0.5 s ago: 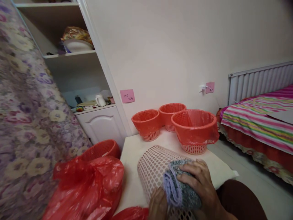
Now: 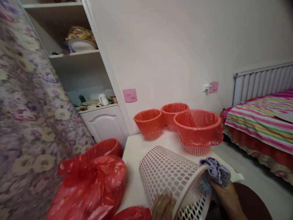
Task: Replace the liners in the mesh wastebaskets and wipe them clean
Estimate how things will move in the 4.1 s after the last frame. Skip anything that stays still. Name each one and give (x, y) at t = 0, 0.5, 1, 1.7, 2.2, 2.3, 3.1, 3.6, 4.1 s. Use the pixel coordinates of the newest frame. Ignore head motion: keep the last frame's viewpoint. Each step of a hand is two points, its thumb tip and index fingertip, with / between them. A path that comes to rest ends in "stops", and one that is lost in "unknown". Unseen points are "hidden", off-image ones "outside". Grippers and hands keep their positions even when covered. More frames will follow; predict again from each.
white mesh wastebasket: hidden (161, 174) (165, 181) (161, 180) (163, 183) (164, 181) (162, 183) (162, 181) (162, 183)
purple-grey cleaning cloth: (214, 173) (172, 192) (205, 182) (175, 175) (201, 178) (197, 169) (202, 189) (180, 165) (199, 178)
right hand: (209, 177)/(211, 172) (176, 186)/(166, 175) (203, 178)/(201, 175) (177, 174)/(171, 164) (197, 178)/(197, 174) (192, 171)/(193, 163) (197, 184)/(196, 181) (183, 169)/(177, 157) (193, 178)/(193, 173)

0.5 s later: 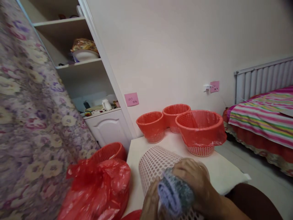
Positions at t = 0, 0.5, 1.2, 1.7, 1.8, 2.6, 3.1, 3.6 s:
white mesh wastebasket: (165, 176) (169, 182) (166, 181) (168, 185) (169, 182) (166, 184) (166, 182) (166, 185)
purple-grey cleaning cloth: (175, 193) (210, 183) (179, 176) (206, 179) (201, 170) (208, 190) (183, 166) (204, 179)
left hand: (159, 204)/(160, 185) (160, 206)/(164, 189) (155, 200)/(158, 181) (146, 201)/(149, 182) (144, 200)/(148, 182) (149, 199)/(153, 182) (146, 191)/(150, 174) (143, 194)/(144, 177)
right hand: (180, 187)/(170, 176) (208, 179)/(206, 176) (180, 175)/(174, 165) (202, 179)/(202, 175) (196, 172)/(196, 164) (202, 185)/(201, 182) (186, 170)/(179, 158) (198, 179)/(198, 174)

